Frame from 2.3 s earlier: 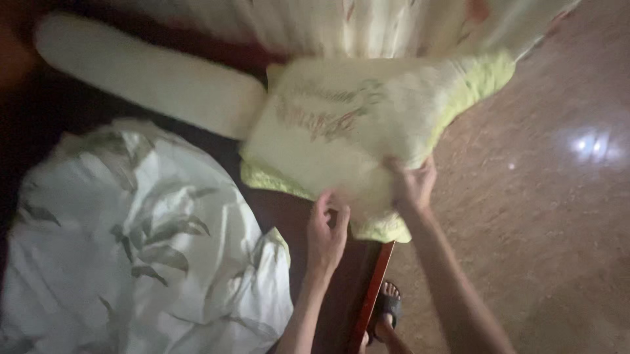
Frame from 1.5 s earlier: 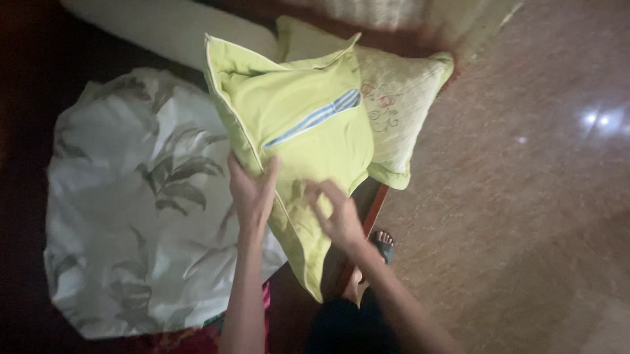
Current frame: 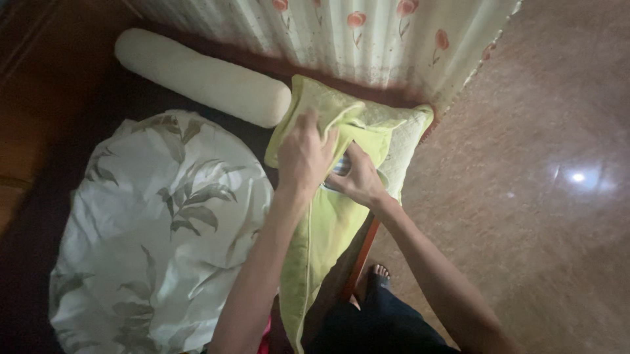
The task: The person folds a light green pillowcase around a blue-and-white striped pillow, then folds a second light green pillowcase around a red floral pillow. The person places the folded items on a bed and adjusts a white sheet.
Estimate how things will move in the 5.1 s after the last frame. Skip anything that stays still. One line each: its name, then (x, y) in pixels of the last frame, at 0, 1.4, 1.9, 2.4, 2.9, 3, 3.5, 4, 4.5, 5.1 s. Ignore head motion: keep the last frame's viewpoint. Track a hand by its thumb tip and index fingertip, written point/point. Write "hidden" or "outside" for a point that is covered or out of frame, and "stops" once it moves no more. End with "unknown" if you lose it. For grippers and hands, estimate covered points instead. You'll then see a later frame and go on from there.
light green pillowcase: (325, 211) (380, 201) (387, 130) (372, 159) (376, 162) (362, 155) (392, 132) (375, 148) (368, 156) (339, 151)
blue-and-white striped pillow: (341, 167) (410, 173) (440, 105) (412, 116) (416, 101) (416, 103) (362, 138) (350, 202) (385, 192) (347, 201)
left hand: (325, 131)/(310, 109) (380, 155)/(381, 156) (403, 169)/(366, 118) (376, 161)/(364, 165) (367, 136)/(344, 129) (341, 142)/(312, 123) (366, 141)/(354, 133) (396, 182)/(406, 159) (394, 186)/(389, 173) (400, 200)/(394, 184)
right hand: (321, 173)/(329, 145) (439, 87)/(424, 99) (433, 96)/(428, 95) (423, 85)/(431, 81) (429, 76)/(434, 72) (435, 82)/(442, 80) (368, 186)/(367, 168) (434, 101)/(440, 102) (386, 117)/(396, 102) (403, 172)/(408, 159)

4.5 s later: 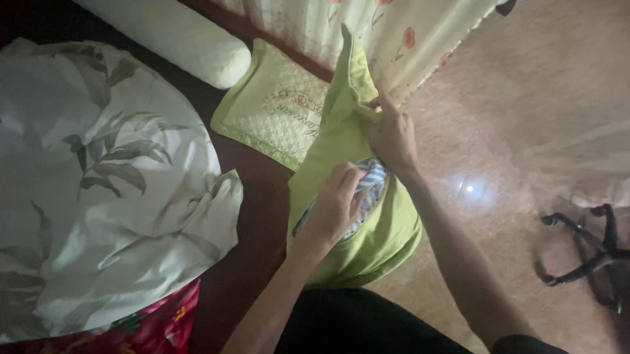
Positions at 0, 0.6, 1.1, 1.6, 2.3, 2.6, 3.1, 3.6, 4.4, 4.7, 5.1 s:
light green pillowcase: (345, 157) (314, 149) (348, 144) (320, 134) (332, 158) (363, 197) (328, 150) (343, 150) (349, 126) (378, 118) (365, 75)
blue-and-white striped pillow: (359, 195) (319, 200) (350, 211) (344, 212) (383, 200) (424, 213) (405, 198) (429, 190) (398, 200) (392, 210) (366, 186)
left hand: (368, 190)/(366, 177) (372, 205)/(368, 188) (349, 156)/(331, 108) (311, 75)/(303, 70) (343, 146)/(332, 129) (379, 131)/(357, 139) (414, 80)/(377, 106) outside/(295, 8) (343, 89)/(344, 92) (357, 44)/(354, 46) (363, 70)/(341, 63)
right hand: (365, 122)/(375, 109) (375, 178)/(378, 166) (359, 173)/(358, 158) (358, 187)/(350, 177) (392, 178)/(385, 167) (441, 185)/(434, 173) (387, 177)/(394, 166) (435, 150)/(432, 171) (404, 142)/(398, 161) (421, 184)/(410, 201) (411, 148)/(394, 157)

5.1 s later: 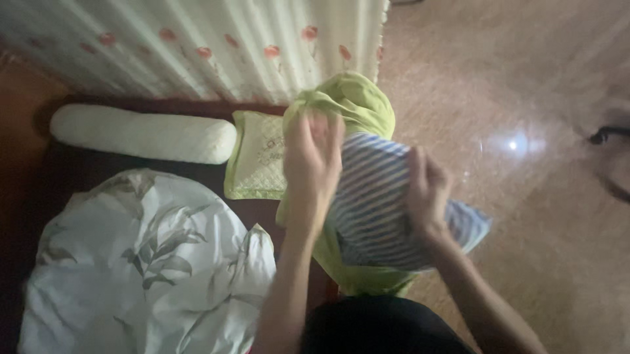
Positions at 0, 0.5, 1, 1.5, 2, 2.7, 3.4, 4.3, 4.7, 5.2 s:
light green pillowcase: (345, 113) (408, 199) (395, 197) (396, 197) (393, 183) (377, 179) (370, 167) (343, 151) (311, 179) (297, 121)
blue-and-white striped pillow: (389, 202) (356, 242) (381, 274) (387, 258) (379, 249) (372, 235) (366, 214) (417, 201) (389, 192) (389, 185)
left hand: (339, 112)/(321, 109) (375, 196)/(352, 185) (397, 233)/(398, 225) (403, 232)/(393, 222) (400, 211)/(386, 197) (411, 205)/(391, 203) (396, 175)/(383, 179) (323, 152)/(323, 143) (313, 140)/(322, 140) (275, 123)/(266, 116)
right hand: (417, 153)/(406, 165) (369, 217)/(360, 214) (409, 197)/(424, 189) (426, 182)/(424, 186) (409, 184)/(421, 173) (404, 169)/(404, 178) (413, 183)/(413, 182) (442, 175)/(438, 160) (392, 183)/(426, 143) (406, 188)/(428, 176)

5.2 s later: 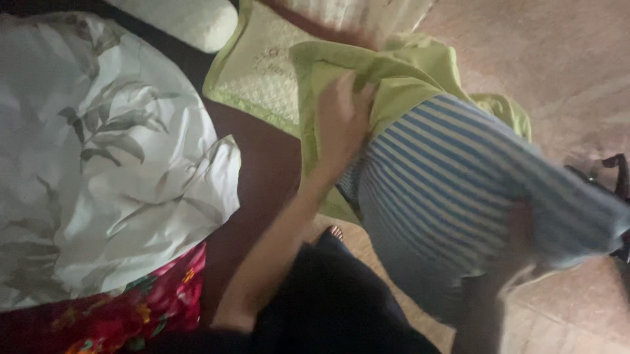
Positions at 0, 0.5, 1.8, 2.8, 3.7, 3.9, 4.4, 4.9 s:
light green pillowcase: (389, 93) (350, 63) (362, 55) (381, 104) (403, 130) (395, 125) (388, 130) (408, 114)
blue-and-white striped pillow: (463, 202) (421, 191) (339, 198) (308, 197) (315, 214) (330, 221) (337, 246) (343, 233)
left hand: (362, 86)/(344, 71) (299, 138)/(318, 134) (321, 21)/(303, 13) (266, 136)/(244, 113) (343, 193)/(353, 184) (359, 209)/(360, 209) (355, 219)/(359, 214) (343, 227)/(342, 226)
right hand: (493, 215)/(514, 205) (509, 227)/(520, 208) (332, 233)/(340, 202) (381, 155)/(380, 144) (400, 165)/(389, 162) (420, 150)/(403, 159) (393, 167)/(388, 174) (443, 145)/(449, 138)

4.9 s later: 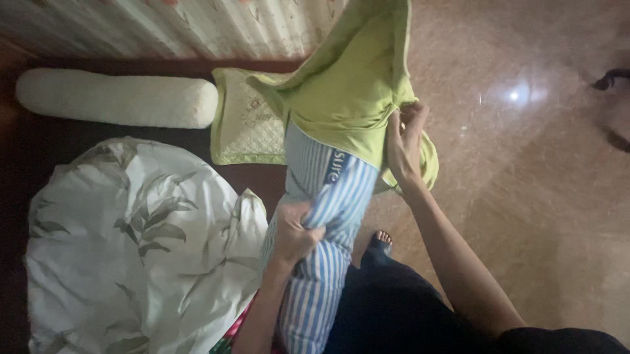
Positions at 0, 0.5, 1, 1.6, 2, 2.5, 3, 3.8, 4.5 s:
light green pillowcase: (354, 98) (350, 87) (343, 105) (357, 102) (364, 108) (365, 134) (341, 109) (305, 51) (248, 105)
blue-and-white striped pillow: (323, 231) (327, 226) (304, 235) (307, 206) (307, 208) (345, 213) (313, 202) (366, 146) (295, 204)
left hand: (320, 226)/(320, 225) (344, 230)/(345, 214) (334, 172)/(301, 138) (372, 162)/(366, 143) (357, 170)/(344, 140) (352, 178)/(345, 157) (337, 166)/(330, 139) (253, 129)/(220, 128) (261, 104)/(226, 96)
right hand: (397, 115)/(405, 106) (368, 138)/(372, 108) (348, 173)/(363, 125) (422, 64)/(416, 59) (409, 71)/(419, 66) (370, 109)/(381, 107) (358, 142)/(402, 119) (401, 91)/(400, 92) (258, 187)/(299, 129)

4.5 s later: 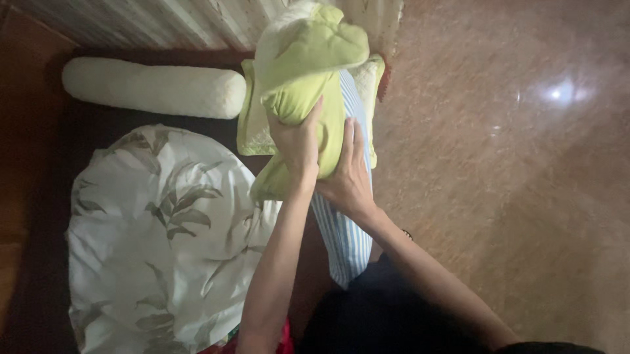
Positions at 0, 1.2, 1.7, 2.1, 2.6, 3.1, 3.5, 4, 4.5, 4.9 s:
light green pillowcase: (305, 98) (335, 94) (326, 123) (315, 129) (302, 119) (281, 57) (288, 107) (238, 77) (356, 75) (370, 79)
blue-and-white striped pillow: (345, 202) (427, 185) (405, 230) (396, 197) (395, 129) (348, 89) (361, 107) (376, 77) (351, 45) (351, 45)
left hand: (320, 98)/(283, 88) (313, 69)/(296, 58) (279, 66)/(282, 61) (268, 79)/(274, 76) (278, 81)/(275, 76) (290, 65)/(271, 73) (242, 83)/(250, 88) (181, 47)/(186, 62) (429, 72)/(418, 45) (337, 90)/(330, 63)
right hand: (308, 181)/(355, 125) (384, 144)/(377, 97) (363, 186)/(363, 157) (367, 179)/(361, 152) (356, 130)/(333, 99) (349, 107)/(329, 85) (388, 126)/(372, 102) (427, 32)/(424, 31) (436, 20)/(425, 29) (438, 25)/(433, 26)

